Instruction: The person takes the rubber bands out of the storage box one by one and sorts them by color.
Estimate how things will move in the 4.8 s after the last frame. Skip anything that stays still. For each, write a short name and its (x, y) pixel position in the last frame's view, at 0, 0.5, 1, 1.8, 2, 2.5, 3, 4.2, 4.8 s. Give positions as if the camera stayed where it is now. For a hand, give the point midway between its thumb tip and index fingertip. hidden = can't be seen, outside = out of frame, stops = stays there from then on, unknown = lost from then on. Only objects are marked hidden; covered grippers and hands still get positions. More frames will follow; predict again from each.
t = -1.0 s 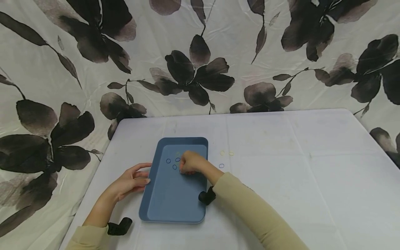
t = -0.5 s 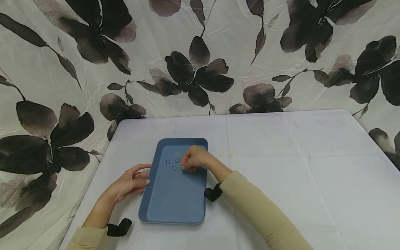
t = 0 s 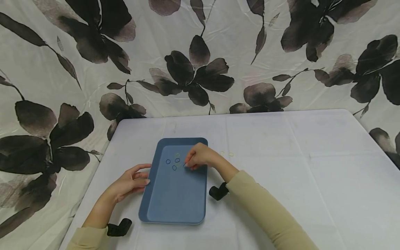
blue rubber band: (186, 168) (190, 162) (197, 161) (211, 158) (213, 159) (222, 160) (227, 164) stops
right hand: (181, 164) (187, 160) (191, 158) (205, 156) (208, 156) (218, 158) (222, 162) (219, 158) (210, 151)

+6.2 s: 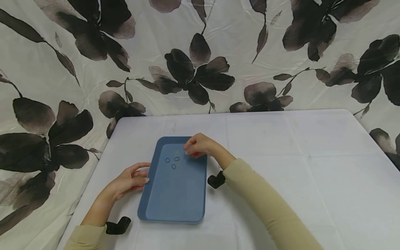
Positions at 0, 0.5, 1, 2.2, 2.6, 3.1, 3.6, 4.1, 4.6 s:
yellow rubber band: (177, 153) (177, 153) (177, 153) (178, 153) (178, 154) (180, 153) (183, 152) (190, 149) (196, 146)
right hand: (180, 151) (176, 154) (176, 153) (173, 153) (175, 154) (177, 151) (180, 152) (186, 149) (192, 146)

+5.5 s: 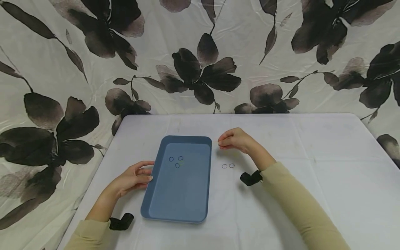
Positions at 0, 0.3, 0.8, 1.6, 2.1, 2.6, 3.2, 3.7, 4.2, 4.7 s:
yellow rubber band: (218, 146) (224, 146) (234, 149) (242, 154) stops
right hand: (213, 142) (218, 142) (229, 145) (236, 151) (236, 152) (236, 141) (225, 135) (213, 133) (202, 135) (190, 140)

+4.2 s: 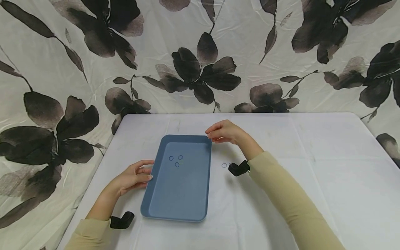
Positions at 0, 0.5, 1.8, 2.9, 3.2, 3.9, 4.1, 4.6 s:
right hand: (202, 134) (190, 139) (176, 152) (177, 157) (177, 157) (180, 153) stops

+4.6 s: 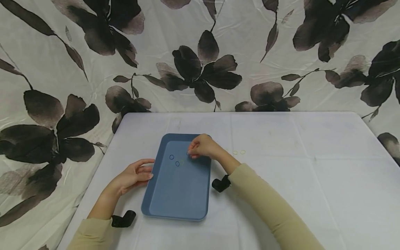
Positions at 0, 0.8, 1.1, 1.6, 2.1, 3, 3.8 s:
blue rubber band: (188, 154) (204, 149) (210, 148) (221, 151) (231, 155) (238, 164) (239, 163)
right hand: (184, 152) (200, 147) (205, 147) (218, 149) (227, 154) (233, 163) (235, 153)

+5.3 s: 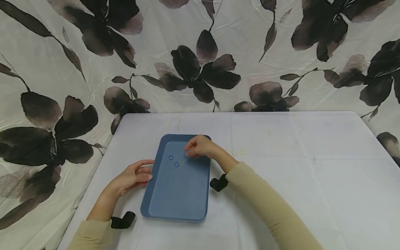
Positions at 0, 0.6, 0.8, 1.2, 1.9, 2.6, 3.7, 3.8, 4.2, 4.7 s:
yellow rubber band: (181, 162) (181, 162) (181, 162) (181, 163) (181, 161) (181, 155) (197, 147) (200, 147) (215, 146) (231, 146)
right hand: (181, 153) (175, 158) (175, 160) (175, 163) (177, 160) (176, 154) (193, 146) (196, 145) (211, 144) (227, 144)

